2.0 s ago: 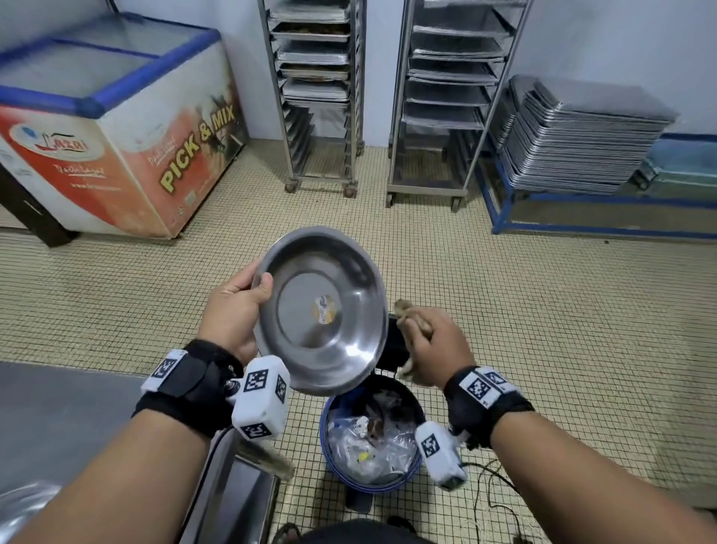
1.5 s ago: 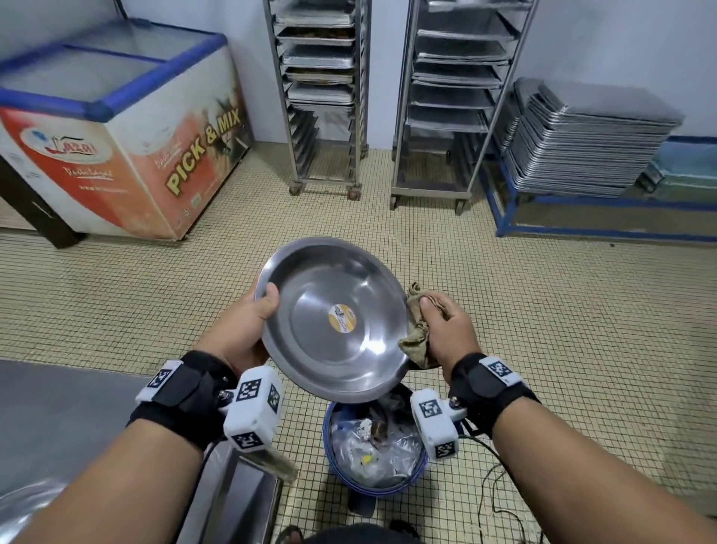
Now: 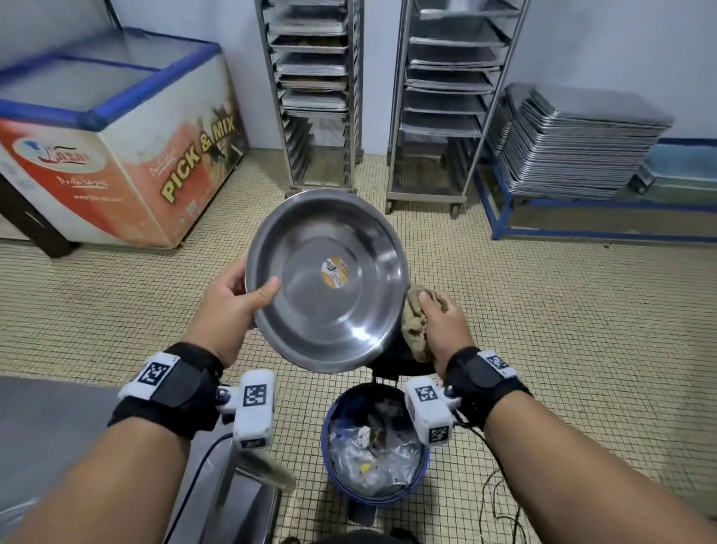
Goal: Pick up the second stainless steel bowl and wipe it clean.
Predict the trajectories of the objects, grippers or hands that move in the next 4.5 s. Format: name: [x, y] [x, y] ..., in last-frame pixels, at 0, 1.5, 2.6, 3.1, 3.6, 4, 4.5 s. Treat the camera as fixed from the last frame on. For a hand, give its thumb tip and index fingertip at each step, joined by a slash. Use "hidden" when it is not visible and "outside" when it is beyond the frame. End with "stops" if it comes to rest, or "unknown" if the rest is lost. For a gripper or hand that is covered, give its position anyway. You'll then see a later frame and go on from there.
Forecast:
stainless steel bowl: [327, 280] [327, 298] [341, 282] [340, 276] [339, 259] [338, 277] [320, 271]
beige cleaning cloth: [414, 324] [425, 298] [437, 305] [410, 324] [424, 315] [415, 310] [376, 342]
left hand: [276, 279]/[278, 254] [258, 245]/[286, 258] [289, 250]/[297, 257] [288, 263]/[308, 274] [301, 278]/[285, 254] [271, 257]/[290, 259] [271, 271]/[292, 278]
right hand: [421, 293]/[412, 295] [427, 265]/[422, 268] [437, 268]/[436, 272] [423, 291]/[422, 294] [430, 284]/[424, 287] [429, 277]/[429, 277] [383, 314]/[386, 317]

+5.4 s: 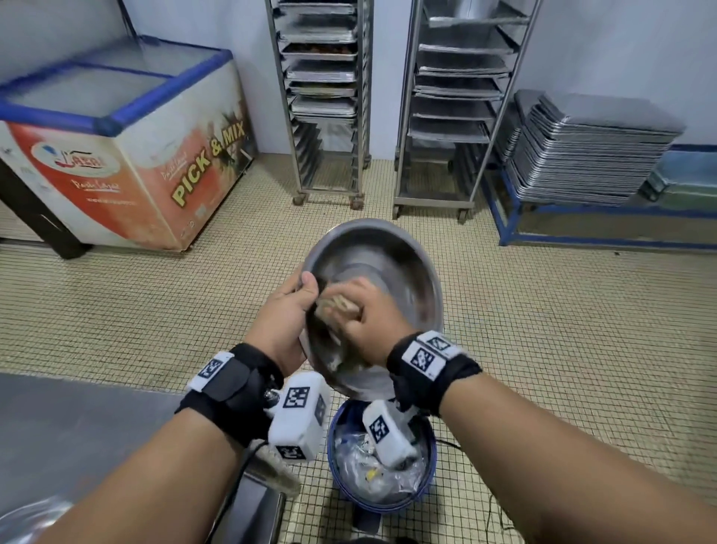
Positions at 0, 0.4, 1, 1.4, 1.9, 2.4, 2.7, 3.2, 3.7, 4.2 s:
stainless steel bowl: [373, 301] [358, 301] [348, 298] [334, 302] [341, 311] [342, 301] [332, 306] [355, 312] [348, 302] [349, 293]
beige cleaning cloth: [334, 310] [386, 330] [352, 359] [389, 303] [375, 363] [348, 360] [417, 338] [374, 283] [364, 356] [433, 340]
left hand: [312, 274]/[331, 269] [299, 269]/[315, 271] [300, 276]/[305, 288] [294, 270]/[311, 257] [295, 274]/[308, 257] [294, 265]/[312, 250] [272, 274]/[292, 265] [303, 278]/[318, 289] [292, 278]/[287, 286] [283, 270]/[289, 252]
right hand: [330, 318]/[320, 302] [383, 334]/[375, 325] [351, 366]/[339, 356] [397, 315]/[378, 296] [377, 365]/[363, 359] [348, 368]/[335, 350] [417, 339]/[402, 331] [384, 250]/[376, 245] [359, 353]/[355, 357] [447, 296]/[425, 313]

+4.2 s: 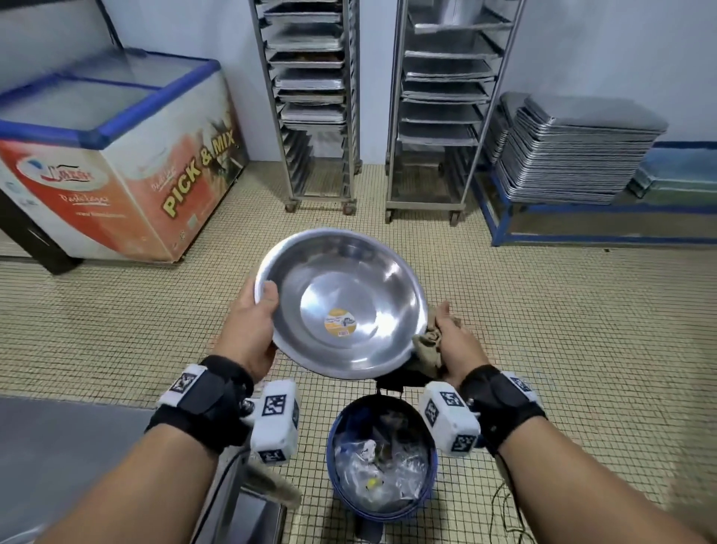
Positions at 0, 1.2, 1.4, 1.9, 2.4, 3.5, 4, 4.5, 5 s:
stainless steel bowl: [342, 303] [348, 306] [333, 304] [334, 298] [345, 266] [345, 302] [329, 311] [325, 334] [334, 324]
beige cleaning cloth: [428, 347] [331, 360] [366, 361] [415, 357] [432, 324] [419, 329] [338, 283] [341, 272] [402, 297]
left hand: [274, 282]/[280, 263] [303, 289]/[309, 253] [287, 289]/[294, 253] [273, 304]/[251, 255] [311, 316]/[314, 303] [284, 286]/[299, 307] [291, 264]/[312, 262] [298, 272]/[324, 279] [297, 275]/[318, 288]
right hand: [440, 302]/[419, 320] [330, 364]/[319, 350] [367, 363]/[352, 352] [418, 315]/[411, 324] [436, 282]/[424, 291] [432, 299]/[420, 306] [339, 301]/[329, 276] [338, 280]/[328, 265] [398, 265]/[394, 280]

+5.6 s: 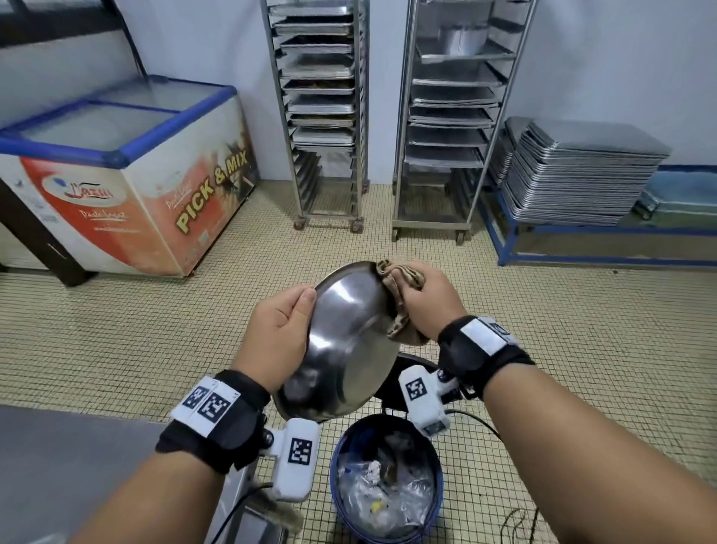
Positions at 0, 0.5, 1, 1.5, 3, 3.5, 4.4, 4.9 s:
stainless steel bowl: [342, 340] [343, 337] [338, 318] [348, 307] [340, 311] [348, 331] [353, 328] [349, 341]
beige cleaning cloth: [400, 303] [380, 304] [397, 294] [423, 339] [392, 285] [412, 339] [419, 327] [404, 327]
left hand: [308, 290]/[323, 307] [314, 288]/[325, 321] [292, 270]/[295, 311] [289, 289]/[298, 311] [316, 268]/[328, 298] [337, 300]/[344, 312] [319, 281]/[316, 314] [328, 313]/[347, 314]
right hand: [393, 272]/[386, 279] [378, 285]/[365, 277] [400, 264]/[391, 262] [432, 311]/[417, 325] [398, 253]/[391, 250] [424, 303]/[413, 312] [438, 294]/[428, 298] [413, 293]/[402, 292]

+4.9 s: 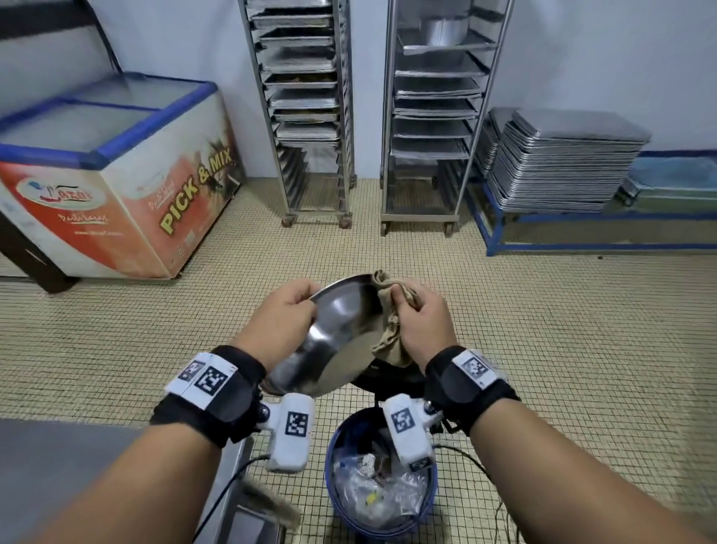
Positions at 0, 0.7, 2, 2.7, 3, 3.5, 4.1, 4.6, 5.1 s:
stainless steel bowl: [333, 337] [336, 294] [335, 323] [330, 314] [335, 310] [310, 273] [326, 279] [311, 322] [326, 313]
beige cleaning cloth: [389, 320] [408, 320] [417, 289] [388, 278] [395, 274] [385, 336] [319, 300] [322, 329] [399, 345]
left hand: [311, 309]/[330, 309] [275, 257]/[288, 245] [278, 281]/[297, 277] [304, 284]/[312, 296] [289, 259]/[298, 285] [230, 258]/[250, 253] [250, 269]/[270, 272] [252, 281]/[287, 305] [267, 296]/[285, 293]
right hand: [396, 285]/[385, 285] [424, 290]/[412, 303] [422, 263]/[415, 261] [387, 262]/[376, 254] [399, 249]/[391, 245] [399, 306]/[386, 314] [323, 308]/[315, 297] [324, 334]/[314, 320] [395, 345]/[393, 327]

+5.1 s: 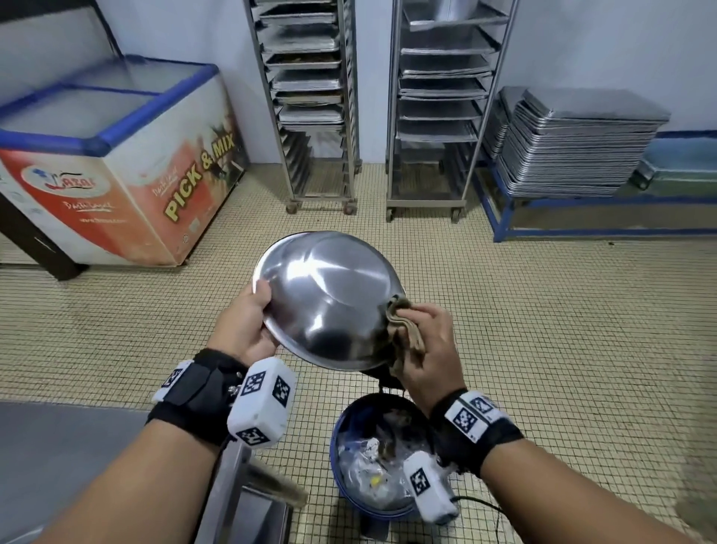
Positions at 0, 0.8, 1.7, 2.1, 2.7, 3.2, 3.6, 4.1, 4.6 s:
stainless steel bowl: [327, 299] [322, 311] [311, 306] [308, 294] [300, 293] [301, 301] [314, 305] [312, 305] [308, 296]
beige cleaning cloth: [402, 332] [414, 318] [408, 356] [394, 338] [368, 371] [389, 344] [395, 342] [394, 343] [402, 345]
left hand: [267, 282]/[286, 279] [244, 285]/[272, 295] [230, 278]/[256, 278] [229, 256]/[255, 259] [222, 260]/[248, 267] [224, 263]/[248, 278] [241, 257]/[263, 274] [236, 260]/[260, 272] [230, 257]/[256, 260]
right hand: [398, 332]/[396, 314] [407, 304]/[402, 300] [413, 330]/[404, 339] [389, 344]/[381, 333] [371, 378]/[356, 368] [386, 353]/[376, 342] [391, 341]/[378, 328] [396, 348]/[381, 327] [404, 337]/[387, 322]

